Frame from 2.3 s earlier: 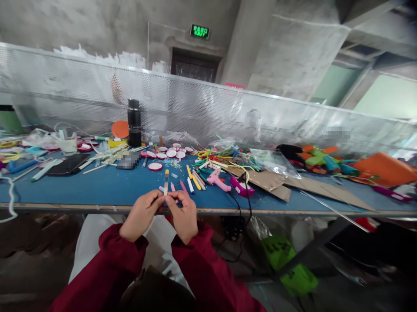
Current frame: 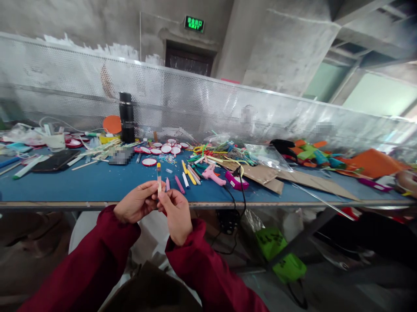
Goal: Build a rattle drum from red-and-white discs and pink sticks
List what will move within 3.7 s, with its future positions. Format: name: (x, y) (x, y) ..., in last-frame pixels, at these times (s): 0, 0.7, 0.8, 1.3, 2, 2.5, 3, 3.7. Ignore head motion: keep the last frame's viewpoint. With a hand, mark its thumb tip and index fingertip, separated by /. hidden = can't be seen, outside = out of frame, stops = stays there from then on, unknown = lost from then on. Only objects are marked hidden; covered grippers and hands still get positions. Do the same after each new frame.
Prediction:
pale pink stick with yellow tip: (159, 179) (160, 182) (159, 182) (152, 169) (153, 165) (154, 164) (158, 164) (159, 166)
pink hot glue gun: (212, 174) (212, 174) (212, 174) (212, 174) (209, 173) (210, 172) (221, 160) (184, 189)
left hand: (161, 184)/(163, 187) (161, 186)/(165, 187) (160, 184)/(164, 186) (154, 171)/(155, 171) (154, 166)/(156, 164) (154, 162)/(155, 163) (160, 160)/(162, 159) (160, 163)/(160, 161)
right hand: (161, 191)/(162, 201) (159, 195)/(162, 205) (159, 194)/(162, 204) (188, 177)/(186, 180) (215, 173)/(215, 171) (217, 172)/(216, 172) (218, 169)/(214, 172) (185, 202)/(179, 194)

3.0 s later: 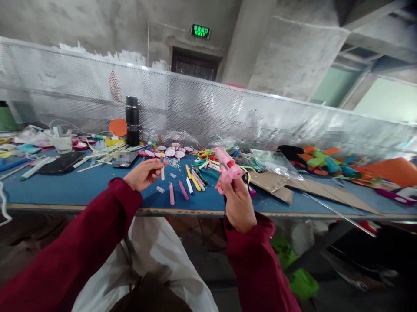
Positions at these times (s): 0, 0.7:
pink hot glue gun: (227, 167) (188, 196)
right hand: (224, 177)/(220, 179) (190, 211)/(183, 202)

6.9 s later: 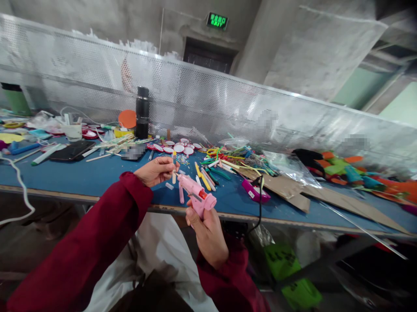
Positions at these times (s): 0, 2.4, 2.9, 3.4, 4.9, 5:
pale pink stick with yellow tip: (174, 169) (173, 166) (171, 162) (171, 163) (191, 153) (189, 154)
pink hot glue gun: (197, 194) (200, 199) (237, 185) (232, 192) hidden hidden
left hand: (176, 167)/(174, 166) (175, 163)/(172, 163) (173, 160)/(171, 160) (172, 161)/(169, 161) (165, 156)/(158, 155) (170, 160)/(160, 157)
right hand: (190, 208)/(187, 200) (193, 212)/(191, 207) (233, 193)/(235, 186) (236, 201)/(235, 190) (200, 140)/(199, 148) (199, 141)/(198, 149)

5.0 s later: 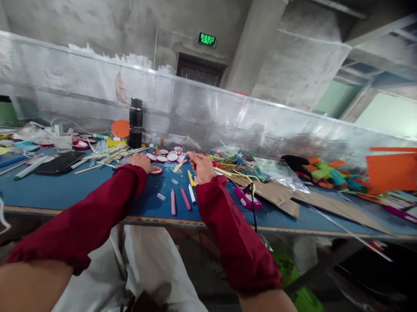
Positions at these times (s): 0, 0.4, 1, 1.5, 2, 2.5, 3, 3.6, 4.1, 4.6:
pale pink stick with yellow tip: (180, 164) (180, 164) (173, 158) stops
right hand: (189, 151)/(189, 158) (188, 152)/(189, 160) (180, 147)/(178, 152) (175, 151)/(174, 157) (174, 151)/(173, 157) (172, 152)/(171, 158) (172, 152)/(171, 158) (172, 152)/(171, 159) (173, 151)/(170, 157) (172, 153)/(170, 160)

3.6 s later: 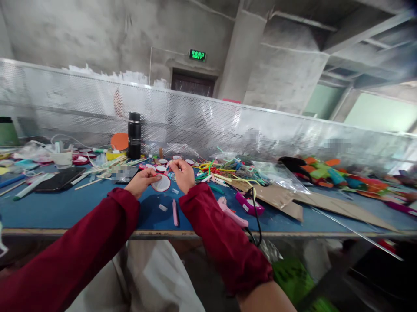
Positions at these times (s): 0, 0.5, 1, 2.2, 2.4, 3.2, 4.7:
pale pink stick with yellow tip: (169, 166) (168, 166) (171, 165) (180, 165) (179, 165) (174, 165) (171, 165)
red-and-white disc: (161, 183) (161, 183) (159, 180) (157, 177) stops
left hand: (163, 177)/(154, 178) (163, 177)/(154, 178) (162, 175)/(154, 176) (158, 172)/(150, 173) (156, 171)/(148, 172) (159, 172)/(151, 174) (158, 172)/(157, 167)
right hand: (171, 162)/(170, 169) (172, 162)/(169, 167) (171, 163)/(169, 171) (180, 164)/(179, 170) unknown

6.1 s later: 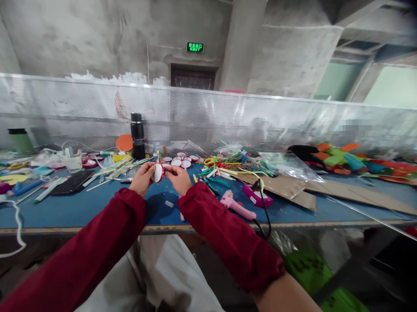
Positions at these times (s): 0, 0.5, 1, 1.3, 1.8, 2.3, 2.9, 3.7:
red-and-white disc: (158, 172) (160, 175) (161, 174) (162, 174) (163, 175) (163, 175) (165, 184) (163, 177)
left hand: (159, 166)/(157, 167) (159, 169)/(159, 166) (161, 172)/(160, 170) (162, 172)/(161, 171) (164, 174)/(159, 174) (165, 174)/(162, 172) (168, 178)/(166, 179) (164, 173)/(163, 174)

